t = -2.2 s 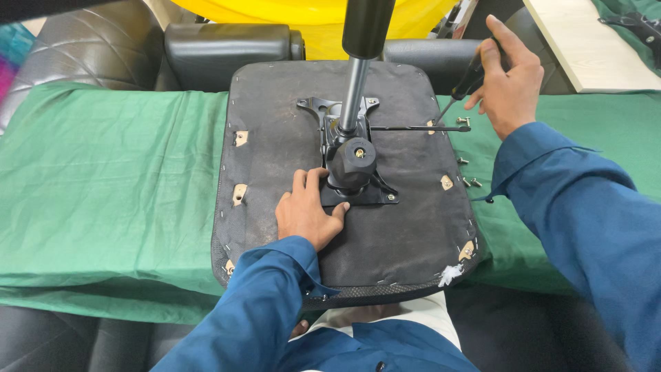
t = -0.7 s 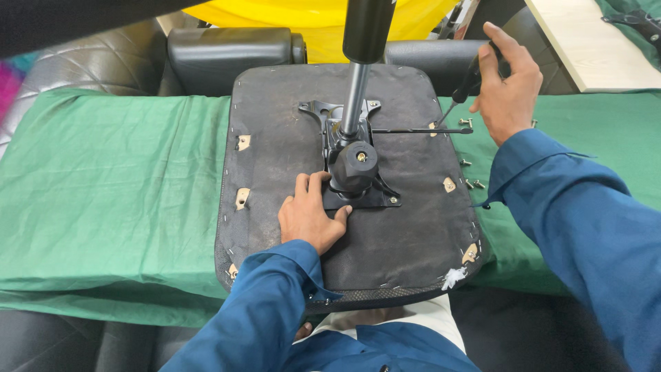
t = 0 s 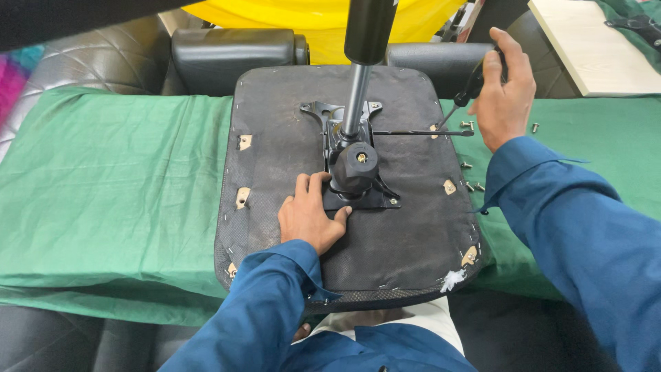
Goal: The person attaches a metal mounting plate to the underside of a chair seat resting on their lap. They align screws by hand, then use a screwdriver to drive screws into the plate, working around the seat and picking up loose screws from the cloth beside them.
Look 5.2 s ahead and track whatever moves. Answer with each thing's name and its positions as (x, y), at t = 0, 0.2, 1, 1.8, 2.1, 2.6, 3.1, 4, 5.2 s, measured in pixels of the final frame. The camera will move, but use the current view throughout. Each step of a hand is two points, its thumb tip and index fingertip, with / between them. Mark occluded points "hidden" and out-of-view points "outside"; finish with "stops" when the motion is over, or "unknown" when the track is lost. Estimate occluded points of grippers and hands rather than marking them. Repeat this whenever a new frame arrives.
right hand: (491, 56)/(491, 33) (472, 62)/(479, 36) (499, 61)/(501, 34) (495, 58)/(500, 41) (488, 64)/(495, 33) (495, 65)/(502, 32) (478, 62)/(487, 36) (491, 56)/(498, 28) (482, 53)/(496, 33)

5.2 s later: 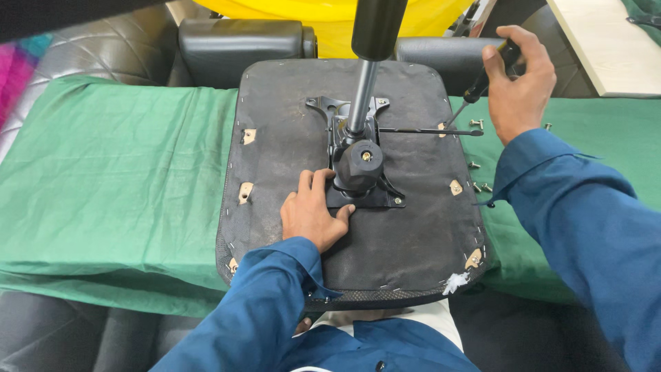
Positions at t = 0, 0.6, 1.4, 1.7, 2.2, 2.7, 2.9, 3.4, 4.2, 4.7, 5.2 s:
black-handled screwdriver: (480, 85) (488, 85) (492, 93) (492, 96) (548, 187) (519, 201) (523, 200) (523, 200) (523, 200) (525, 197) (526, 196)
small silver screw: hidden hidden hidden hidden hidden hidden hidden hidden (361, 189) (235, 231) (235, 245)
left hand: (349, 211)/(330, 174) (350, 212)/(330, 176) (349, 210)/(329, 174) (349, 210)/(329, 175) (350, 212)/(330, 178) (351, 212)/(330, 177) (351, 212)/(331, 177) (350, 212)/(331, 177) (366, 193)/(358, 182) (241, 232)/(233, 226) (236, 250)/(230, 235)
right hand: (487, 52)/(501, 32) (513, 57)/(520, 33) (523, 66)/(531, 48) (505, 70)/(522, 60) (549, 189)/(568, 189) (518, 210)/(528, 204) (499, 194)/(503, 181) (474, 197)/(471, 182) (364, 199)/(370, 164) (484, 169)/(492, 153) (527, 205)/(542, 205)

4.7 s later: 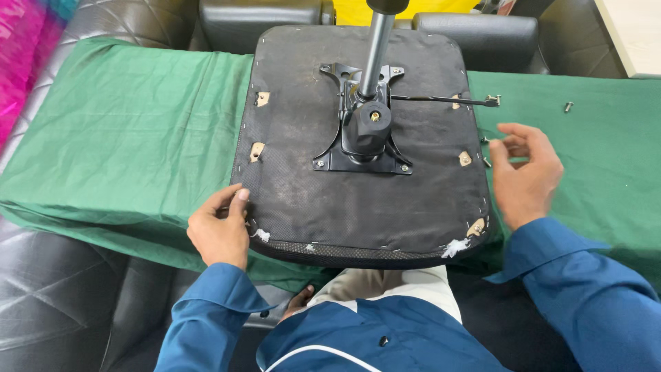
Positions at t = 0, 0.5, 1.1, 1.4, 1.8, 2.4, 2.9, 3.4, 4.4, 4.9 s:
black-handled screwdriver: (536, 182) (539, 183) (419, 139) (274, 168) (229, 175) (220, 178) (207, 180) (186, 186) (192, 185) (197, 184)
small silver screw: (240, 190) (239, 204) (238, 217) stops
left hand: (245, 191)/(239, 185) (240, 209)/(235, 194) (239, 220)/(233, 212) (239, 218)/(233, 209) (241, 220)/(227, 195) (242, 220)/(221, 191) (243, 220)/(209, 190) (245, 220)/(208, 190) (242, 222)/(218, 192) (246, 218)/(233, 199)
right hand: (494, 146)/(503, 131) (539, 193)/(555, 193) (453, 145)/(465, 122) (290, 162)/(286, 115) (242, 168)/(227, 119) (233, 168)/(213, 119) (211, 179)/(184, 128) (178, 183)/(143, 139) (191, 178)/(158, 131) (199, 175)/(183, 141)

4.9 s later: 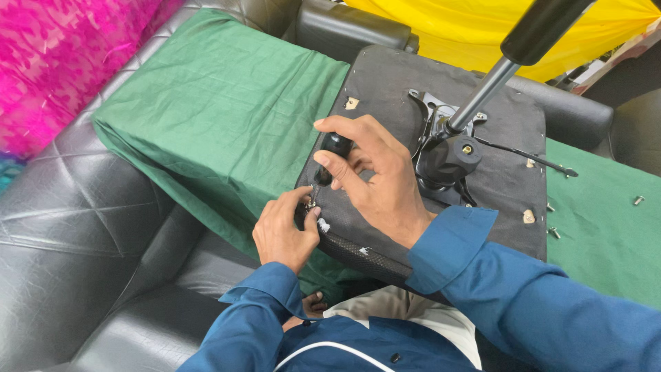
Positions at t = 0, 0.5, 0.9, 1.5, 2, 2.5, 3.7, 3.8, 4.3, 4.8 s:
right hand: (320, 159)/(318, 126) (318, 159)/(310, 123) (322, 158)/(319, 122) (332, 156)/(321, 109) (323, 162)/(310, 121) (322, 158)/(314, 119) (328, 154)/(320, 118) (342, 149)/(331, 109) (328, 163)/(325, 129) (338, 152)/(324, 113)

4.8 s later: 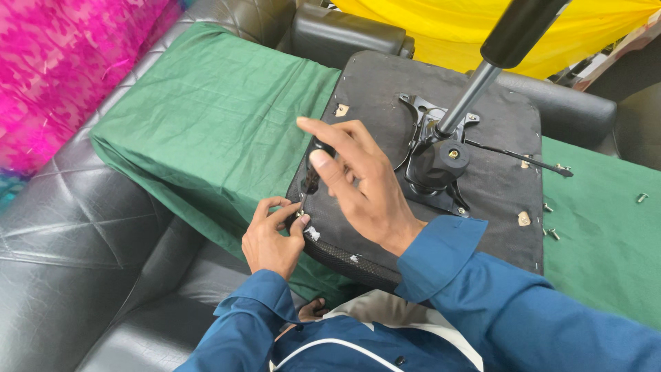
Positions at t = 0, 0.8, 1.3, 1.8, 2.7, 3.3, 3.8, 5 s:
black-handled screwdriver: (313, 175) (318, 176) (315, 180) (311, 186) (315, 185) (318, 185) stops
right hand: (317, 162)/(302, 124) (328, 167)/(313, 131) (321, 178)/(311, 136) (302, 184)/(296, 147) (318, 180)/(305, 141) (317, 184)/(311, 151) (320, 181)/(311, 142) (324, 181)/(314, 140)

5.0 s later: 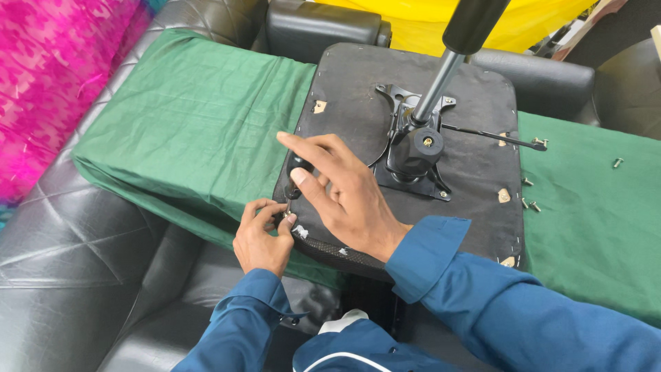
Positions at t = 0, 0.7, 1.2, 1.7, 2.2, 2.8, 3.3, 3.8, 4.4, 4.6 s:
black-handled screwdriver: (295, 182) (301, 181) (304, 169) (296, 180) (298, 180) (296, 187) (293, 182) (288, 182) (282, 180) (284, 186)
right hand: (297, 177)/(282, 137) (298, 189)/(281, 158) (305, 177)/(283, 140) (295, 187)/(279, 150) (308, 173)/(293, 131) (290, 188)/(276, 157) (292, 186)/(276, 150) (286, 180)/(271, 141) (288, 174)/(271, 134) (282, 181)/(269, 148)

